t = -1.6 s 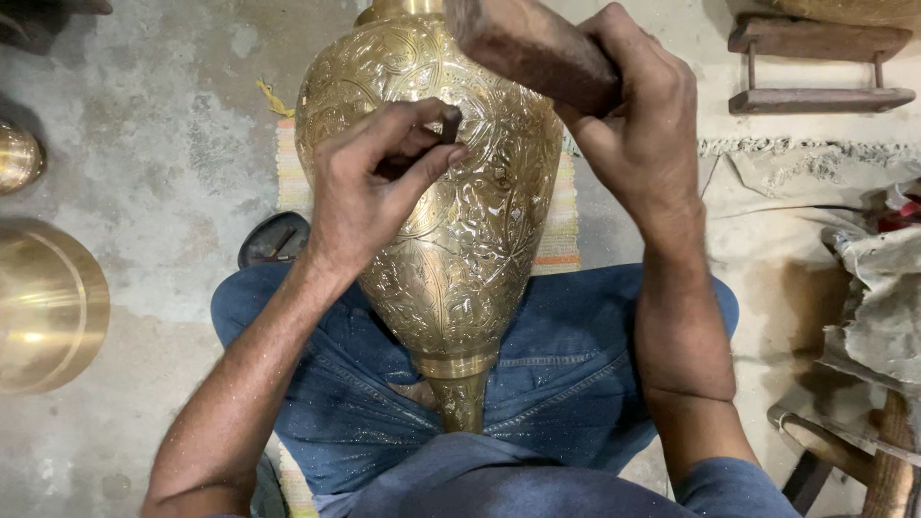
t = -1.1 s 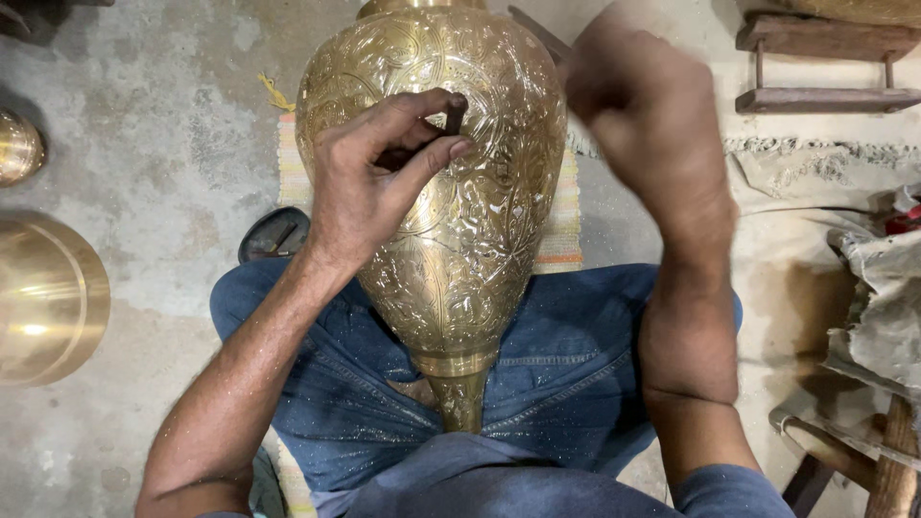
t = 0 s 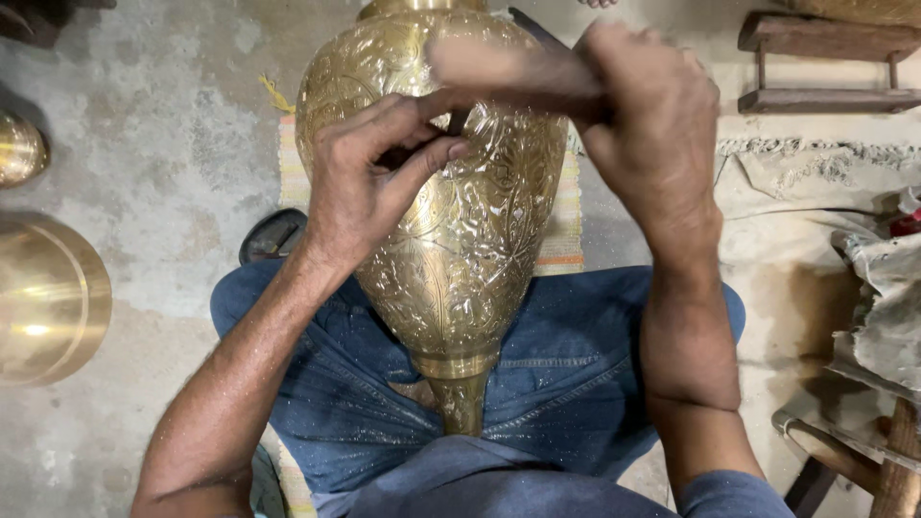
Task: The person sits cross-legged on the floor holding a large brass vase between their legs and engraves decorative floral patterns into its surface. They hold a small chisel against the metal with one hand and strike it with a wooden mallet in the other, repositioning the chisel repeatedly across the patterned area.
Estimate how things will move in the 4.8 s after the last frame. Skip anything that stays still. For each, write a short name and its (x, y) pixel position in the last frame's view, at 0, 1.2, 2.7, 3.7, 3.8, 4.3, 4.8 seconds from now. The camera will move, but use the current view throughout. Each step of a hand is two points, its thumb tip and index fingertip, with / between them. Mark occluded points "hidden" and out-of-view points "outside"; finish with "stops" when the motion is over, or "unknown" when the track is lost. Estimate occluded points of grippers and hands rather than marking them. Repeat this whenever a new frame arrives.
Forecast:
small dark metal chisel: (458, 121) (466, 120) hidden (473, 131) (475, 129) hidden hidden
wooden block mallet: (540, 78) (555, 49) (512, 100) (539, 90) (595, 70) (529, 108) (541, 100)
left hand: (458, 150)/(451, 125) (461, 155)/(459, 112) (464, 162)/(468, 117) (459, 164)/(465, 128) (458, 164)/(463, 126) (457, 165)/(465, 127) (456, 162)/(470, 121)
right hand: (573, 93)/(589, 71) (569, 85)/(582, 67) (561, 106)/(560, 84) (570, 81)/(576, 70) (556, 79)/(571, 67) (558, 77)/(574, 75) (573, 69)/(579, 49)

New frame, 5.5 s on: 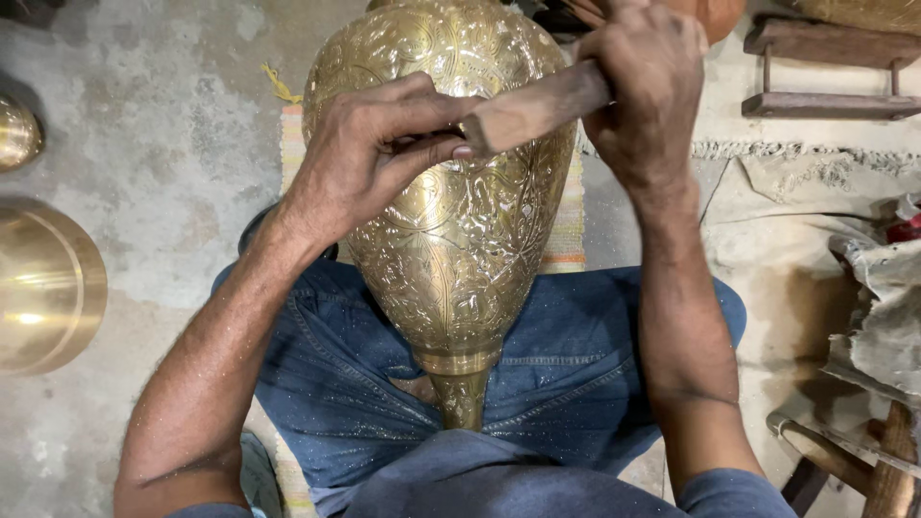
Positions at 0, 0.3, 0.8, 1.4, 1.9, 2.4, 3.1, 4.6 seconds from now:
small dark metal chisel: hidden (483, 126) (481, 126) (479, 129) (479, 132) (479, 134) (239, 70) (449, 96)
wooden block mallet: (554, 104) (595, 74) (577, 87) (575, 87) (546, 116) (589, 96) (613, 24) (523, 11)
left hand: (467, 155)/(482, 108) (466, 157)/(479, 112) (463, 157)/(477, 110) (460, 158)/(480, 112) (458, 155)/(474, 120) (457, 165)/(478, 122) (254, 67)/(251, 48) (448, 122)/(440, 82)
right hand: (586, 62)/(594, 55) (607, 40)/(612, 39) (586, 49)/(589, 45) (578, 59)/(600, 41) (566, 57)/(572, 55) (576, 63)/(590, 62) (565, 60)/(597, 24) (576, 51)/outside

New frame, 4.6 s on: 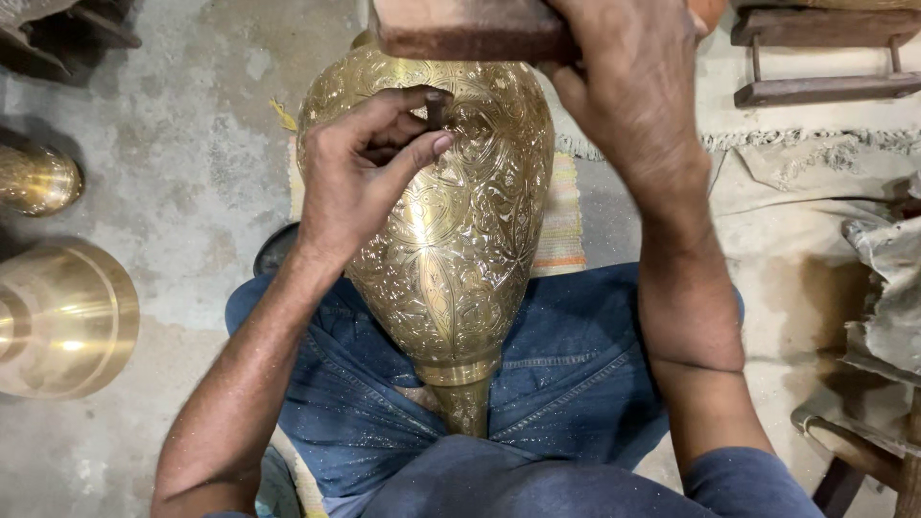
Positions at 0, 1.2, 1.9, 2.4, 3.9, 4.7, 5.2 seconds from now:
wooden block mallet: (497, 29) (505, 74) (504, 52) (557, 45) (505, 77) (550, 45) (511, 76)
left hand: (436, 138)/(426, 101) (445, 148)/(436, 118) (444, 144)/(438, 119) (446, 144)/(438, 109) (447, 151)/(435, 111) (442, 143)/(432, 105) (446, 147)/(432, 118)
right hand: (553, 61)/outside (549, 72)/(542, 41) (541, 81)/(541, 44) (538, 78)/(534, 34) (544, 79)/(539, 49) (541, 67)/(558, 52) (550, 78)/(543, 31)

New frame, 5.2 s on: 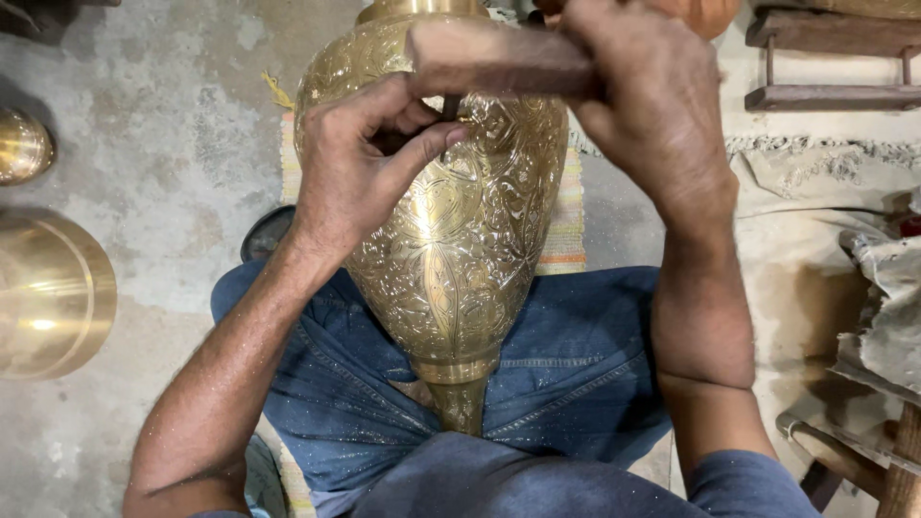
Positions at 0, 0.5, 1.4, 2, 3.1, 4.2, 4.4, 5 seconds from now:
small dark metal chisel: (450, 107) (451, 99) (455, 96) (457, 105) (460, 110) (449, 95) (449, 89) (462, 91)
wooden block mallet: (525, 63) (545, 33) (585, 32) (501, 60) (493, 66) (522, 26) (523, 23) (550, 29)
left hand: (452, 136)/(439, 104) (452, 131)/(441, 99) (452, 130)/(447, 88) (456, 134)/(449, 98) (454, 140)/(457, 97) (449, 132)/(443, 84) (448, 130)/(448, 90) (454, 130)/(453, 91)
right hand: (566, 69)/(563, 18) (561, 59)/(584, 18) (554, 70)/(548, 47) (554, 64)/(552, 14) (539, 68)/(545, 31) (581, 49)/(578, 2) (578, 48)/outside (561, 50)/(584, 29)

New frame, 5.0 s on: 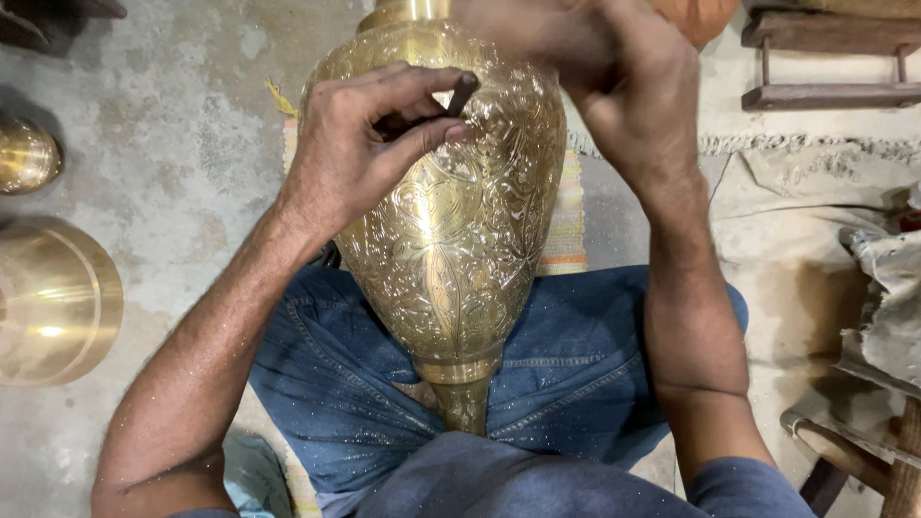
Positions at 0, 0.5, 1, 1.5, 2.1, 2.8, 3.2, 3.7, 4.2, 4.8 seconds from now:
small dark metal chisel: (462, 95) (458, 95) (459, 94) (460, 96) (459, 95) (431, 69) (455, 77) (462, 85) stops
wooden block mallet: (547, 33) (588, 38) (594, 40) (619, 38) (531, 65) (625, 36) (539, 32) (596, 33) (528, 48) (529, 54)
left hand: (454, 133)/(453, 95) (454, 131)/(453, 93) (452, 131)/(450, 90) (456, 132)/(459, 84) (458, 128)/(455, 83) (438, 94)/(435, 46) (459, 115)/(449, 69) (462, 121)/(462, 75) (456, 120)/(452, 73) (459, 117)/(446, 90)
right hand: (558, 53)/(581, 33) (566, 73)/(575, 25) (560, 57)/(577, 41) (565, 55)/(582, 31) (569, 75)/(580, 41) (578, 47)/(608, 36) (571, 60)/(575, 2) (575, 52)/(582, 24) (569, 60)/(578, 24) (567, 61)/(578, 32)

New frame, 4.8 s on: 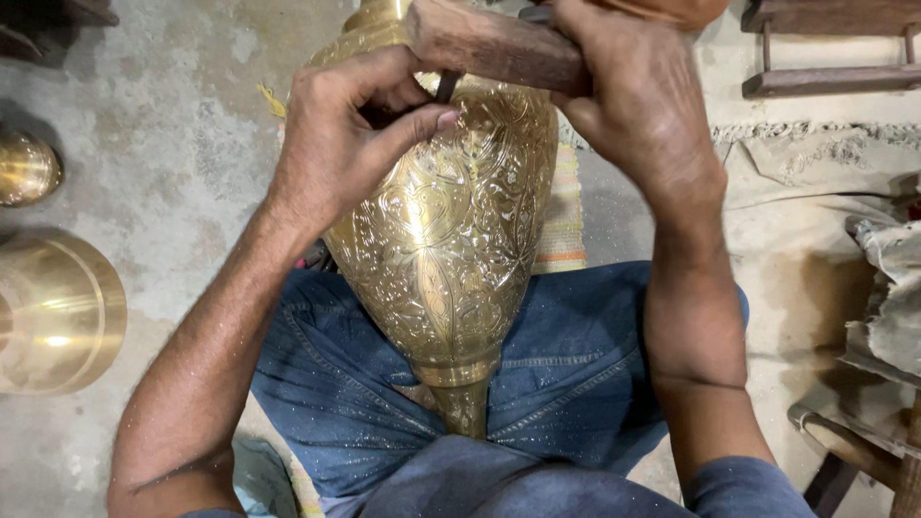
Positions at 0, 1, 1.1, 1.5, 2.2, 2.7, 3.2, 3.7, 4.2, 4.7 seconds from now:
small dark metal chisel: (446, 86) (445, 74) (444, 84) (444, 75) (445, 77) (447, 80) (437, 82) (286, 110) (272, 121) (419, 124)
wooden block mallet: (518, 50) (582, 30) (518, 48) (588, 33) (596, 27) (564, 30) (515, 51) (544, 30) (534, 28) (511, 45)
left hand: (448, 118)/(434, 91) (445, 113)/(436, 70) (443, 116)/(434, 83) (446, 112)/(446, 60) (441, 115)/(438, 66) (443, 121)/(431, 88) (436, 114)/(430, 71) (305, 119)/(278, 82) (290, 122)/(266, 98) (430, 159)/(424, 119)
right hand: (557, 56)/(567, 26) (553, 56)/(580, 29) (567, 62)/(570, 22) (576, 65)/(563, 12) (565, 68)/(560, 25) (558, 61)/(561, 25) (553, 69)/(553, 20) (523, 51)/(534, 82) (515, 61)/(542, 50) (545, 90)/(541, 29)

